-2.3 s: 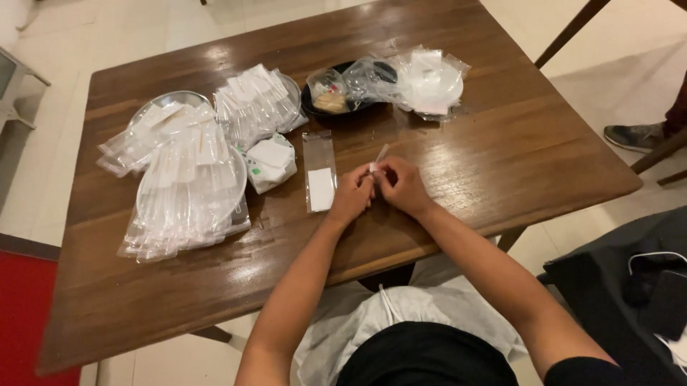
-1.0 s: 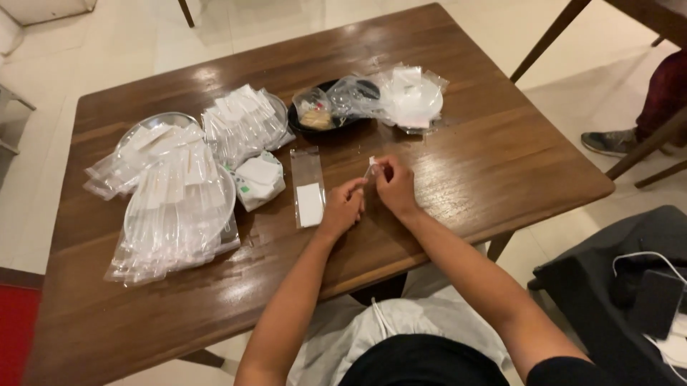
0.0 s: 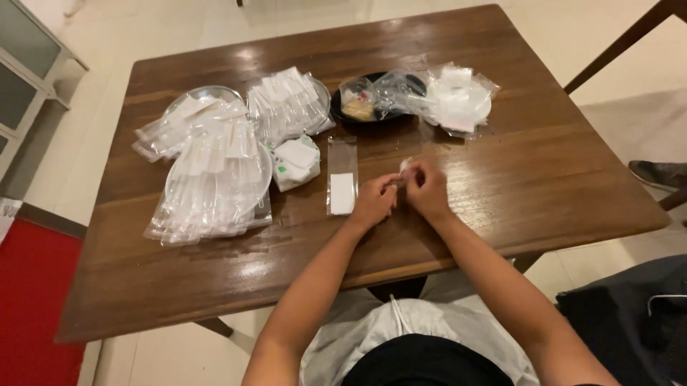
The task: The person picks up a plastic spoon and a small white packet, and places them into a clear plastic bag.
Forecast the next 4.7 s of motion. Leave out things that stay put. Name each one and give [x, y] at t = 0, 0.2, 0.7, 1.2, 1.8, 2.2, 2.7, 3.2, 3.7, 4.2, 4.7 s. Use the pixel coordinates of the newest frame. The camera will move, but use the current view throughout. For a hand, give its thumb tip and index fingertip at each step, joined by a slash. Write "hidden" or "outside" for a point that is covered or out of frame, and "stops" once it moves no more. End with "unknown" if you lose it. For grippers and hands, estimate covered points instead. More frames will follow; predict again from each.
clear plastic spoon: [399, 175] [403, 173] [400, 175] [400, 174] [401, 172] [402, 171] [402, 172] [402, 169] [403, 173] [397, 160] [390, 170]
small crumpled white tissue: [405, 165] [409, 163] [406, 164] [404, 167] [395, 178] [396, 176] [395, 180] [397, 175] [407, 166] [419, 165] [423, 164]
left hand: [394, 187]/[401, 177] [394, 187]/[402, 178] [392, 187]/[401, 178] [393, 186]/[400, 176] [392, 186]/[398, 175] [393, 186]/[401, 175] [392, 187]/[399, 177] [393, 186]/[400, 174] [394, 186]/[402, 177] [388, 177]/[397, 166] [398, 186]/[400, 161]
right hand: [408, 171]/[406, 170] [412, 167]/[412, 165] [408, 171]/[409, 168] [406, 171]/[407, 173] [402, 177]/[401, 174] [397, 183]/[399, 179] [396, 184]/[398, 183] [401, 177]/[400, 177] [409, 169]/[410, 169] [421, 168]/[423, 169] [425, 166]/[426, 166]

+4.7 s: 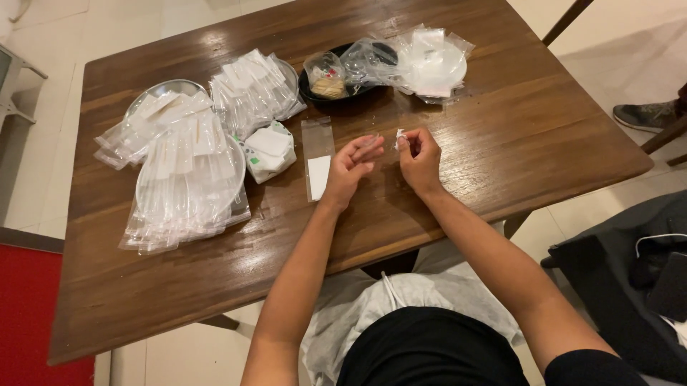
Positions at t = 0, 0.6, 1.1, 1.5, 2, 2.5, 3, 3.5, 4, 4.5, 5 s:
clear plastic spoon: [365, 147] [379, 145] [382, 150] stops
small crumpled white tissue: [399, 136] [383, 140] [424, 125] [381, 141] [394, 135] [384, 149] [380, 146] [388, 136] [381, 147] [378, 145] [382, 140]
left hand: [375, 163]/[375, 135] [374, 160]/[382, 160] [371, 154]/[381, 166] [375, 159]/[379, 162] [380, 161]/[380, 165] [379, 162]/[377, 169] [377, 160]/[384, 163] stops
right hand: [402, 138]/[403, 138] [385, 146]/[386, 145] [423, 125]/[423, 124] [385, 140]/[386, 141] [396, 138]/[397, 138] [382, 151]/[384, 150] [377, 149]/[381, 148] [388, 140]/[392, 140] [379, 152]/[383, 151] [376, 150]/[379, 145] [384, 143]/[385, 141]

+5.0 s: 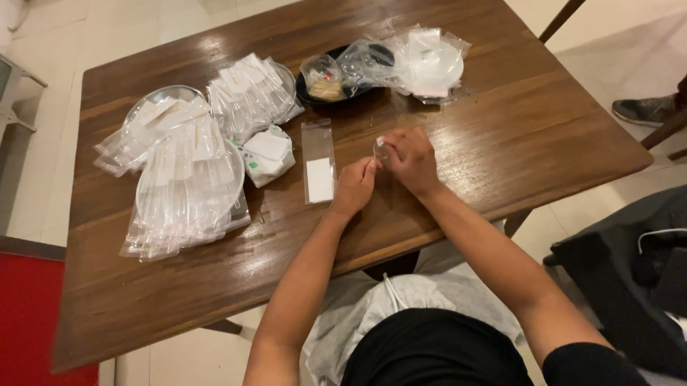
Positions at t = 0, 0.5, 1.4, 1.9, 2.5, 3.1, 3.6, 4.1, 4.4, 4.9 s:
clear plastic spoon: [379, 155] [380, 158] [377, 156] [371, 146] [282, 129] [277, 131] [283, 128] stops
small crumpled white tissue: [380, 142] [381, 146] [379, 151] [386, 139] [413, 127] stops
left hand: [373, 162]/[381, 167] [375, 162]/[383, 166] [374, 162]/[379, 167] [365, 155]/[373, 159] [286, 143]/[301, 136] [281, 141]/[297, 136] [286, 141]/[302, 138] stops
right hand: [382, 144]/[383, 142] [383, 151]/[387, 150] [384, 156]/[381, 148] [388, 146]/[390, 138] [352, 192]/[380, 144] [355, 226]/[343, 165] [474, 237]/[471, 241] [528, 247]/[516, 220] [372, 223]/[383, 167] [391, 316]/[364, 254]

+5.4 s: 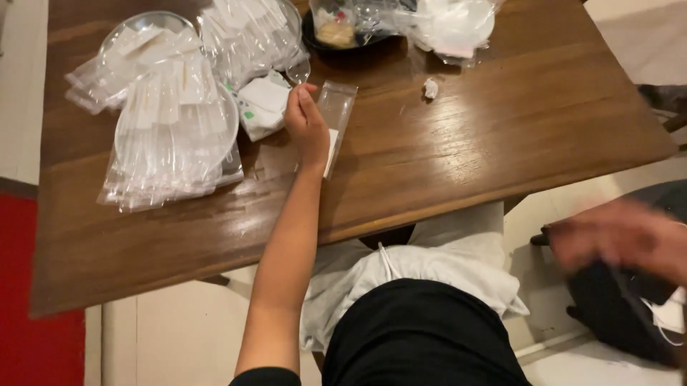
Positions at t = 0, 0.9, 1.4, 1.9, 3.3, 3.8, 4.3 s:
clear plastic spoon: [298, 75] [306, 73] [384, 107] [405, 106] [392, 91] [404, 107] [400, 112]
clear plastic bag with white napkin: [335, 130] [335, 130] [335, 130] [335, 130] [345, 159] [358, 163] [361, 166]
left hand: [300, 92]/[316, 94] [308, 94]/[323, 93] [374, 124]/[385, 122] [350, 101]/[350, 100] [370, 137]/[368, 139] [377, 145]/[374, 146] [378, 144]/[377, 146]
right hand: [602, 252]/[565, 221] [465, 210]/[485, 167] [448, 176]/[442, 146] [420, 147]/[415, 143] [429, 76]/[427, 74] [440, 81]/[438, 81] [433, 86]/[431, 85]

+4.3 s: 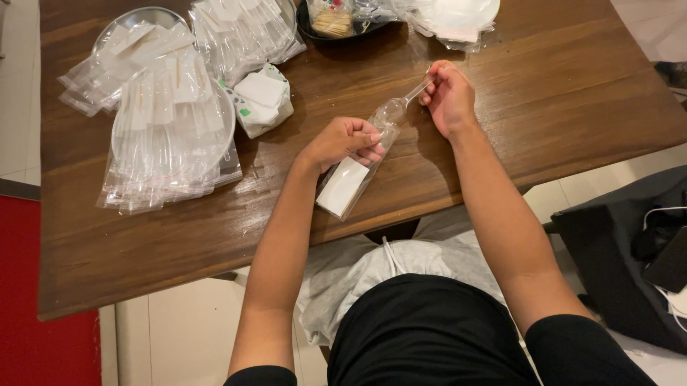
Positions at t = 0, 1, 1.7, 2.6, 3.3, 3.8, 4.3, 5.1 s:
clear plastic spoon: [403, 103] [387, 115] [384, 123] [363, 145] [325, 54] hidden hidden hidden
clear plastic bag with white napkin: [359, 168] [364, 162] [360, 169] [355, 167] [303, 65] [160, 47] [49, 33] hidden
left hand: [380, 138]/[379, 140] [377, 128]/[381, 138] [375, 117]/[394, 133] [374, 114]/[386, 126] [332, 12]/[340, 31] unknown
right hand: [437, 74]/[435, 73] [411, 86]/[407, 80] [403, 92]/[408, 83] [379, 106]/[371, 114] [404, 80]/[404, 71] [403, 84]/[404, 73] [400, 84]/[398, 79] [399, 86]/[399, 80]

